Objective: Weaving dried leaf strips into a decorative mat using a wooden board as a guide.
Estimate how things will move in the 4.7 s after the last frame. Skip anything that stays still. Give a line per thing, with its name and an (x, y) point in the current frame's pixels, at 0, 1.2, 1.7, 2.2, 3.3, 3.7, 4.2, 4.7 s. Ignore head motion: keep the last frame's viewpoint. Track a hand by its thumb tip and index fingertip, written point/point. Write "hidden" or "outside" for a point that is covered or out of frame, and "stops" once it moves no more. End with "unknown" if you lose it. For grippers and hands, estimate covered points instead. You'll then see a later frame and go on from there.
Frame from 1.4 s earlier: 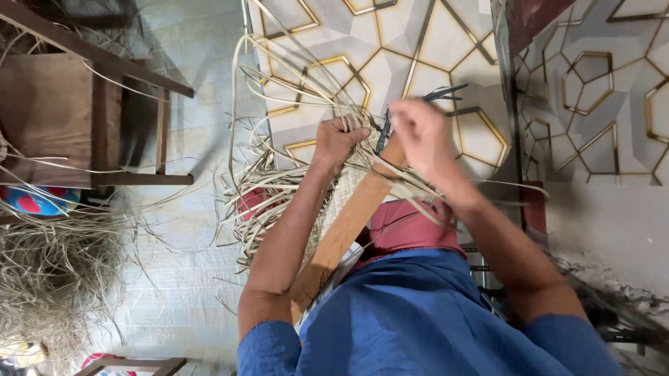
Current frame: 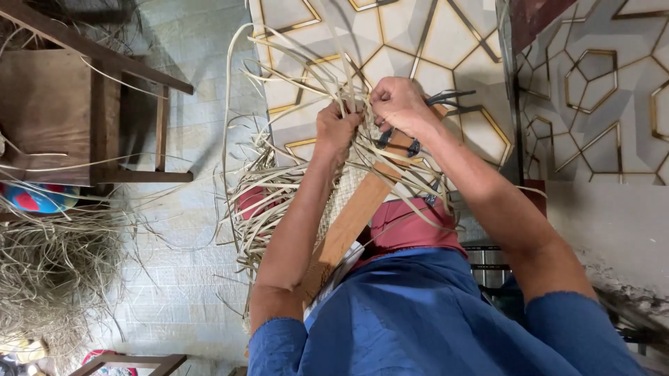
woven dried leaf mat with loose strips: (341, 188) (342, 186) (340, 188) (327, 199) (334, 201) (335, 194) (340, 188) (340, 191)
left hand: (360, 115)/(359, 111) (365, 111)/(364, 102) (351, 112)/(343, 104) (361, 136)/(363, 130) outside (260, 147)/(255, 131) (379, 119)/(361, 132) (366, 124)/(364, 132)
right hand: (374, 107)/(370, 101) (365, 101)/(378, 67) (362, 132)/(366, 122) (368, 128)/(371, 123) (372, 124)/(371, 125) (339, 89)/(354, 106) (376, 116)/(378, 113) (377, 108)/(377, 110)

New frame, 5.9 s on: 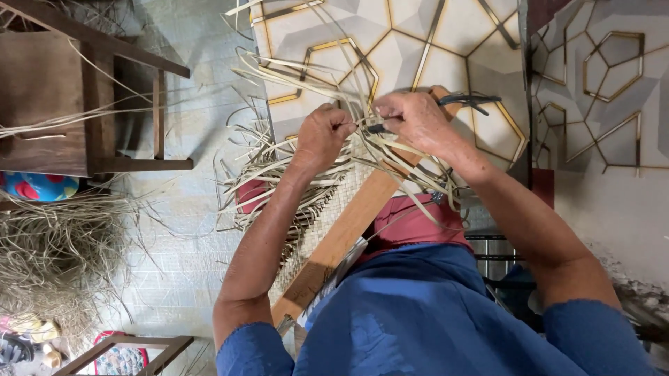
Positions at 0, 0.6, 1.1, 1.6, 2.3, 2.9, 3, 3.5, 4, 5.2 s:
left hand: (354, 129)/(348, 133) (353, 126)/(345, 134) (351, 129)/(350, 132) (350, 131)/(350, 132) (353, 134)/(349, 142) (353, 121)/(353, 133) (356, 123)/(354, 136) (358, 129)/(363, 127) (360, 132)/(358, 134) (361, 123)/(356, 135)
right hand: (385, 126)/(375, 109) (385, 120)/(376, 115) (363, 139)/(351, 127) (371, 111)/(361, 112) (355, 109)/(354, 109) (349, 140)/(359, 142) (367, 145)/(368, 146) (368, 145)/(369, 143) (370, 126)/(366, 120) (372, 137)/(384, 139)

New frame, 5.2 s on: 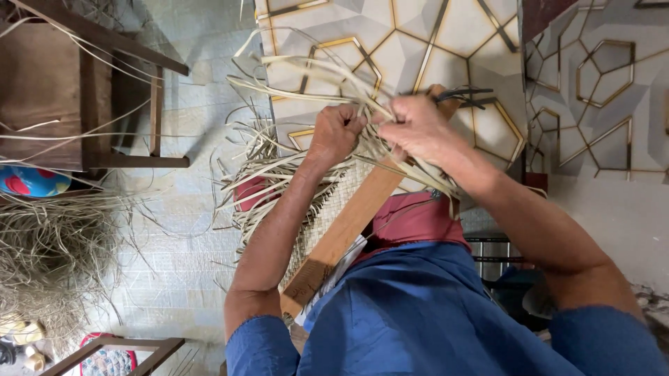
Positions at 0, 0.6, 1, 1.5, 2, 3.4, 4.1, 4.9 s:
left hand: (361, 122)/(356, 133) (371, 126)/(359, 132) (367, 128)/(355, 133) (365, 120)/(361, 136) (365, 121)/(361, 135) (369, 120)/(351, 123) (367, 118)/(346, 124) (380, 115)/(362, 125)
right hand: (373, 134)/(385, 136) (383, 112)/(374, 108) (371, 117)/(371, 108) (373, 142)/(384, 136) (376, 134)/(388, 151) (380, 111)/(376, 97) (365, 90)/(369, 83) (571, 69)/(560, 41)

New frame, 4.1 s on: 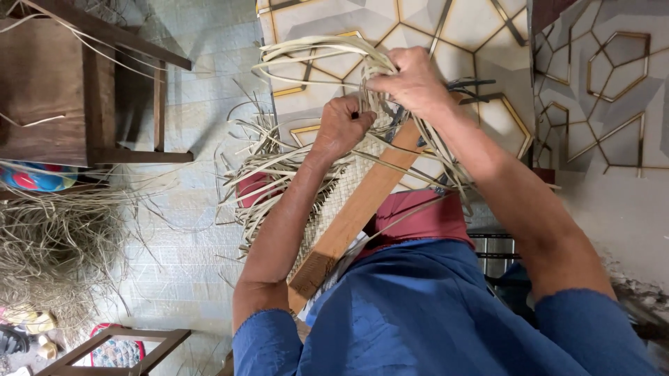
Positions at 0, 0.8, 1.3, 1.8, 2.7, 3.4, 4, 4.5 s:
left hand: (371, 115)/(349, 121) (384, 111)/(366, 121) (387, 105)/(371, 117) (366, 61)/(363, 69) (378, 113)/(354, 102) (385, 98)/(379, 103) (403, 86)/(392, 95) (379, 107)/(380, 104)
right hand: (369, 86)/(373, 79) (584, 65)/(573, 36) (484, 142)/(492, 139) (415, 169)/(421, 171) (390, 117)/(384, 98) (383, 116)/(386, 102) (382, 114)/(385, 106) (390, 117)/(387, 102)

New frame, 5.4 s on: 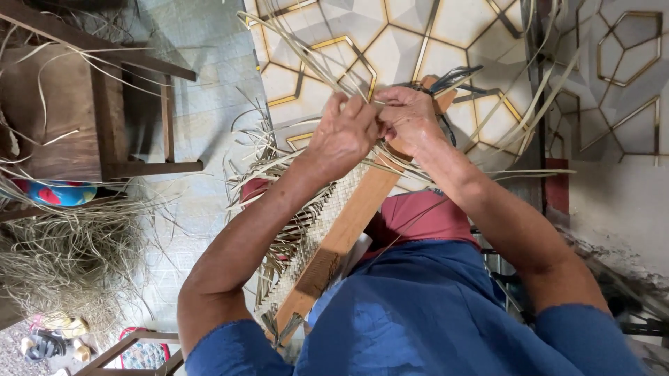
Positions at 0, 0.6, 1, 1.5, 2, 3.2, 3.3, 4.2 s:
left hand: (370, 126)/(372, 127) (349, 128)/(350, 119) (137, 177)/(132, 173) (357, 106)/(347, 131) (365, 112)/(349, 122) (372, 108)/(363, 115) (374, 110)/(365, 121) (344, 122)/(347, 120)
right hand: (376, 112)/(374, 96) (372, 111)/(375, 95) (368, 111)/(373, 92) (369, 109)/(374, 91) (381, 123)/(378, 128) unknown

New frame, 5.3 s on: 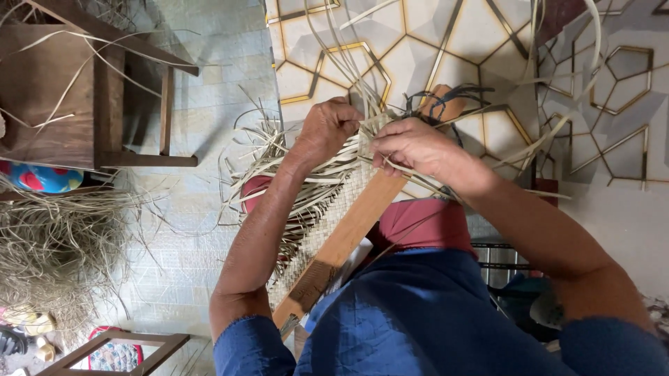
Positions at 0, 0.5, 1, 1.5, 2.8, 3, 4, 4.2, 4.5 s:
left hand: (357, 125)/(363, 126) (353, 121)/(350, 135) (355, 122)/(354, 130) (362, 122)/(351, 132) (368, 127)/(355, 134) (358, 126)/(346, 133) (367, 119)/(347, 128) stops
right hand: (370, 144)/(374, 146) (385, 73)/(363, 57) (370, 139)/(376, 145) (375, 133)/(373, 125) (382, 110)/(373, 109) (384, 71)/(367, 68) (381, 114)/(383, 118) (373, 136)/(386, 139) (376, 132)/(379, 130)

